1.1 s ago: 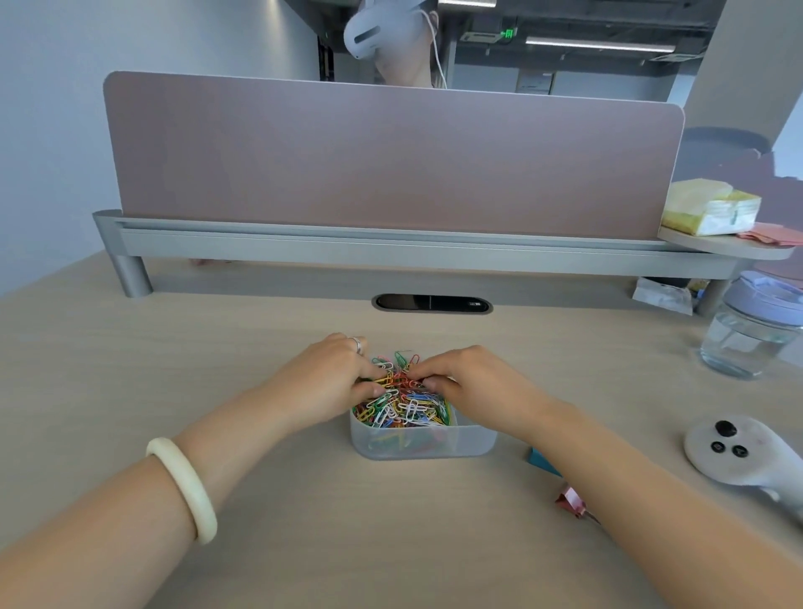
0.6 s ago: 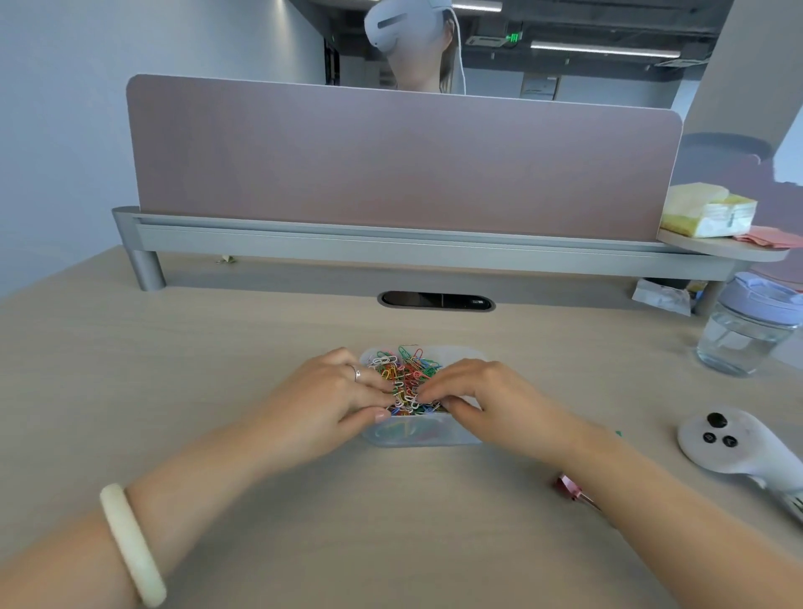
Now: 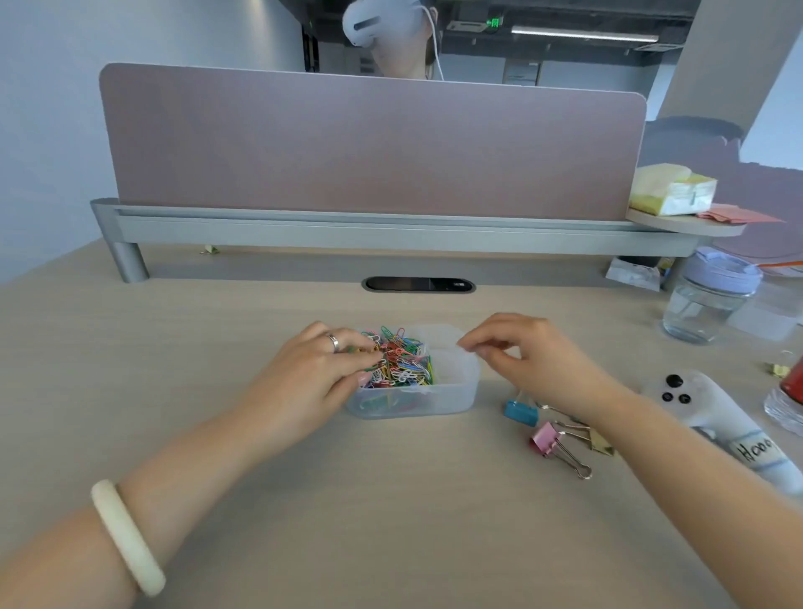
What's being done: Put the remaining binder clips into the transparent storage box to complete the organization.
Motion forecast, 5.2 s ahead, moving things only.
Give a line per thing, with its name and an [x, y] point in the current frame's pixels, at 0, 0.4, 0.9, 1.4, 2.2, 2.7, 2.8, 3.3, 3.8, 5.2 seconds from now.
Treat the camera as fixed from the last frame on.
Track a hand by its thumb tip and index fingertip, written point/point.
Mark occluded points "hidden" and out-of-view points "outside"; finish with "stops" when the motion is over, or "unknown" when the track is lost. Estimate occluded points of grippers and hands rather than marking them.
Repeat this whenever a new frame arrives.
pink binder clip: [545, 438] [545, 438] [544, 452] [455, 427] [406, 350] [442, 359] stops
yellow binder clip: [601, 442] [601, 442] [601, 442] [601, 442] [601, 442] [601, 442] [601, 442] [612, 410] [608, 363] [452, 388]
blue binder clip: hidden [580, 414] [590, 404] [475, 327] [438, 346] stops
blue binder clip: [521, 412] [521, 412] [521, 412] [521, 412] [521, 412] [521, 412] [521, 412] [519, 420] [522, 415] [449, 374]
left hand: [372, 373]/[384, 366] [520, 461]/[534, 421] [553, 465]/[551, 443] [470, 439]/[479, 432] [407, 335]/[418, 294] [453, 325]/[446, 325] [445, 325]/[440, 316] [544, 410]/[511, 385] [537, 405]/[537, 401] [350, 353]/[345, 342]
right hand: [481, 346]/[458, 348] [581, 407]/[572, 386] [575, 415]/[579, 398] [468, 308]/[468, 314] [458, 310]/[453, 307] [559, 399]/[560, 393] [580, 445]/[570, 414] [593, 413]/[579, 395] [599, 344]/[610, 354] [438, 362]/[448, 349]

